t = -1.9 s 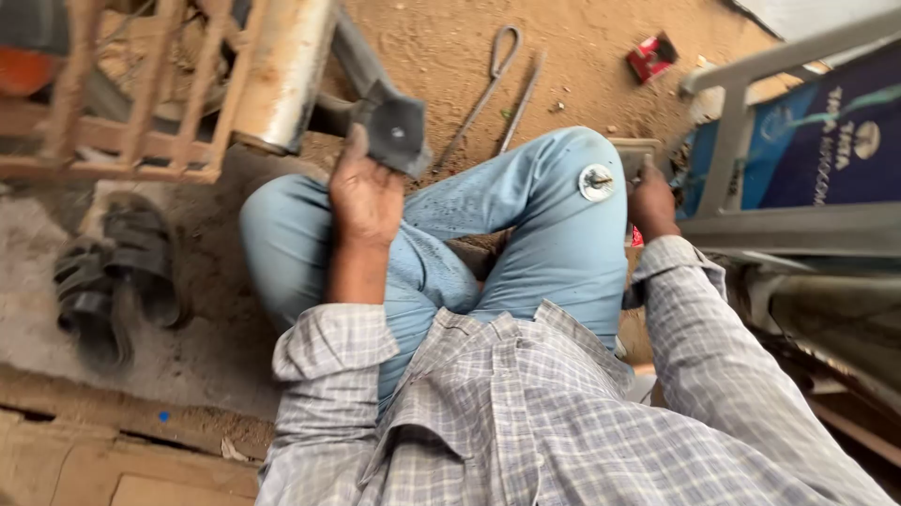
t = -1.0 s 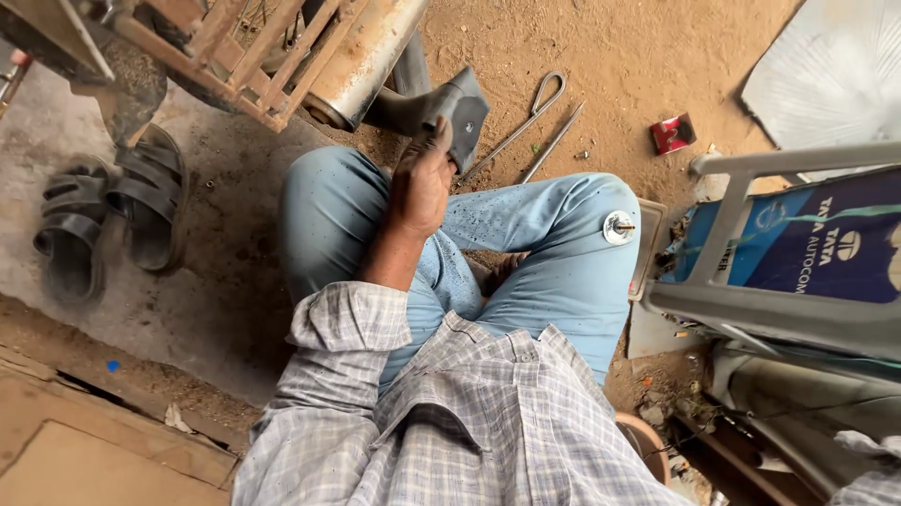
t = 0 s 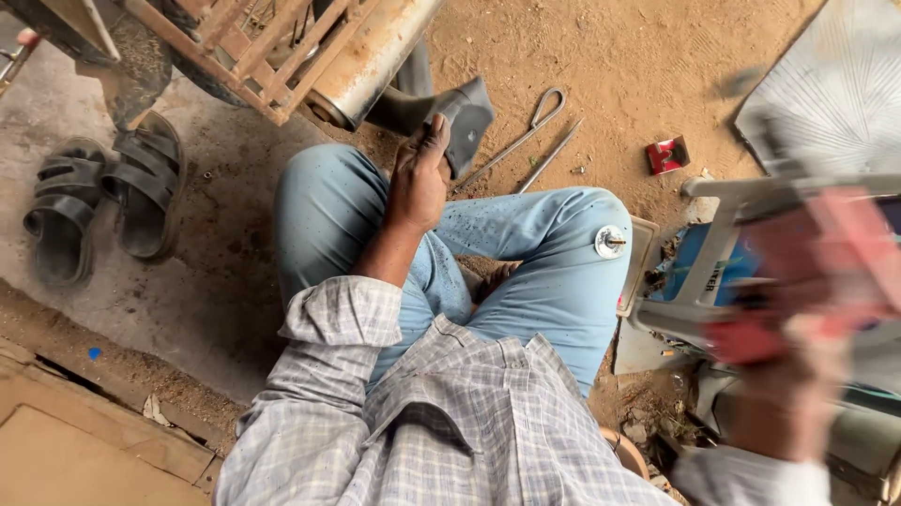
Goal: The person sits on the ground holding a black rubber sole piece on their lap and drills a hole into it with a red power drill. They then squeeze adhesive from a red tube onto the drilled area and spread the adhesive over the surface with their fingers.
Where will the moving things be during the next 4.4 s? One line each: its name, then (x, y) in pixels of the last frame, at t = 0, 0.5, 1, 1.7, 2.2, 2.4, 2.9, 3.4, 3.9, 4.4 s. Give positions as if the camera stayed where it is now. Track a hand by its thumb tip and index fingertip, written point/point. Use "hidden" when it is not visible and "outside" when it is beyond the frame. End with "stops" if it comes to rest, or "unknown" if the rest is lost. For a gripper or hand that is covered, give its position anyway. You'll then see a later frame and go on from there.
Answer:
black rubber inner tube: (463, 119) (480, 152) (485, 175) (479, 180) (480, 182) (479, 181) stops
red power drill with grinding stone: (816, 260) (600, 262) (591, 269) stops
left hand: (438, 125)/(457, 128) (454, 122)/(456, 150) (482, 137)/(502, 150) (484, 138)/(503, 161) (486, 147)/(507, 142) (486, 147)/(504, 138) (484, 140)/(503, 143) (481, 140)/(502, 141) (482, 133)/(509, 155) (481, 133)/(506, 140)
right hand: (798, 322)/(781, 284) (651, 297)/(594, 311) (638, 301)/(593, 321) (633, 298)/(591, 320) stops

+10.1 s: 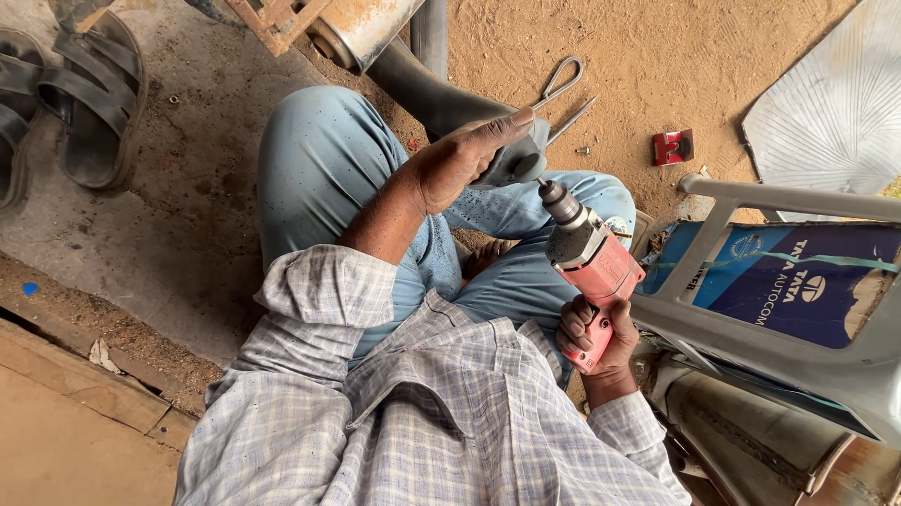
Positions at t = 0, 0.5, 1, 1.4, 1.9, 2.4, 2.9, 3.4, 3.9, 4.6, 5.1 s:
black rubber inner tube: (514, 152) (515, 149) (521, 136) (531, 137) (530, 141) (530, 143) (530, 143) (533, 143) (529, 139) (530, 130) (538, 124)
left hand: (518, 118)/(536, 134) (514, 116)/(536, 122) (501, 100)/(534, 123) (506, 105)/(536, 126) (491, 111)/(487, 136) (493, 113)/(532, 125) (490, 115)/(529, 122) (494, 116)/(532, 123) (488, 122)/(522, 126) (480, 112)/(520, 116) (486, 110)/(535, 110)
right hand: (633, 302)/(589, 318) (624, 304)/(581, 319) (630, 307)/(587, 320) (620, 306)/(576, 315) (615, 307)/(570, 319) stops

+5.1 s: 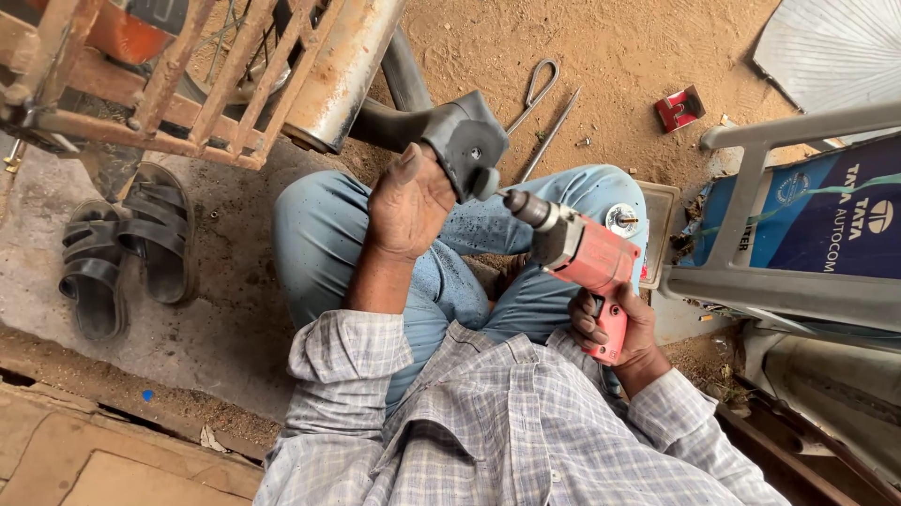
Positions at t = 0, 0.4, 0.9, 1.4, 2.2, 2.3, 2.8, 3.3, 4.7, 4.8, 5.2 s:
red power drill with grinding stone: (587, 254) (602, 247) (593, 242) (589, 241) (591, 243) (593, 240) (582, 232) (577, 249) stops
left hand: (406, 148)/(467, 126) (410, 149)/(476, 122) (421, 157)/(479, 123) (426, 161)/(487, 126) (420, 160)/(480, 123) (420, 160)/(479, 123) (425, 166)/(479, 124) (413, 156)/(459, 122) (401, 151)/(451, 121) stops
right hand: (632, 284)/(591, 309) (645, 281)/(602, 303) (639, 276)/(597, 299) (634, 277)/(590, 298) (635, 278)/(593, 299) (636, 276)/(593, 296) (623, 268)/(582, 289) (622, 280)/(587, 306) (618, 277)/(582, 300) stops

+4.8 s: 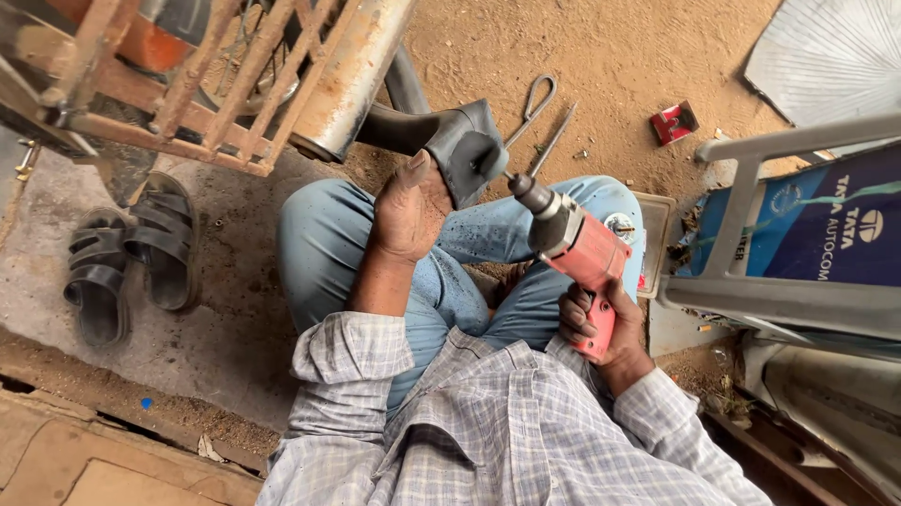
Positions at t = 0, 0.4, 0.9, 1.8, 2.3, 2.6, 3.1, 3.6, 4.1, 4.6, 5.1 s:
black rubber inner tube: (465, 146) (466, 147) (464, 153) (463, 150) (466, 145) (474, 129) (501, 80) (523, 114) (487, 140) (485, 132) (485, 143)
red power drill with grinding stone: (581, 246) (581, 252) (571, 248) (567, 240) (595, 256) (607, 256) (608, 262) (604, 266) (608, 264) (594, 254) (583, 252)
left hand: (415, 154)/(463, 127) (414, 153)/(464, 129) (411, 154)/(463, 134) (417, 158)/(467, 136) (397, 148)/(466, 122) (411, 136)/(475, 101) (400, 66)/(488, 41) (390, 95)/(510, 72) (403, 140)/(465, 124) (445, 141)/(478, 114) (419, 158)/(461, 158)
right hand: (623, 281)/(588, 304) (621, 287)/(582, 307) (612, 282)/(573, 302) (612, 273)/(574, 298) (635, 291)/(596, 311) (647, 293)/(603, 308) (647, 299)/(605, 315) (637, 295)/(600, 316) (643, 298)/(604, 315) (635, 289)/(593, 310) (624, 286)/(590, 311)

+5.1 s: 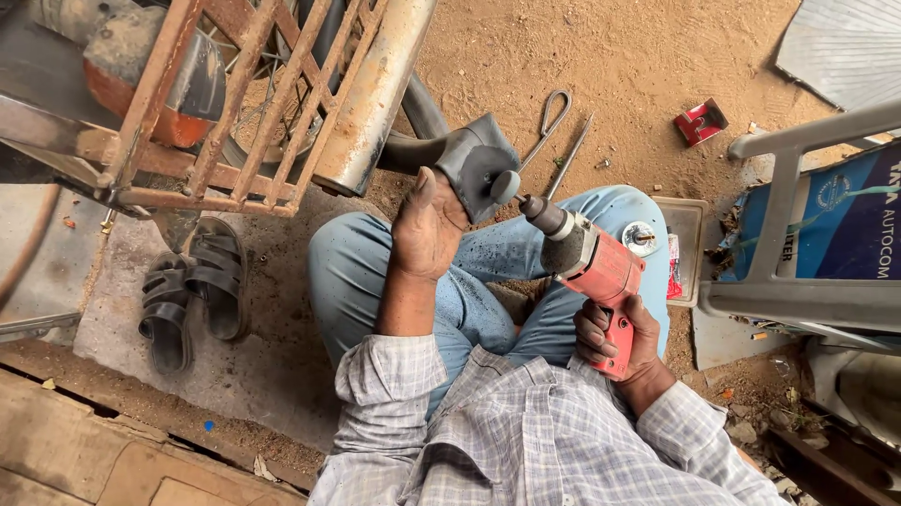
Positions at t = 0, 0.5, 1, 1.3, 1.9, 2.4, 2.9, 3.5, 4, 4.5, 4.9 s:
left hand: (415, 189)/(456, 184) (425, 171)/(481, 149) (427, 170)/(481, 147) (429, 170)/(483, 144) (431, 169)/(487, 140) (425, 169)/(483, 141) (424, 165)/(483, 137) (431, 170)/(485, 143) (432, 173)/(487, 145) (429, 174)/(486, 148) (422, 171)/(484, 148)

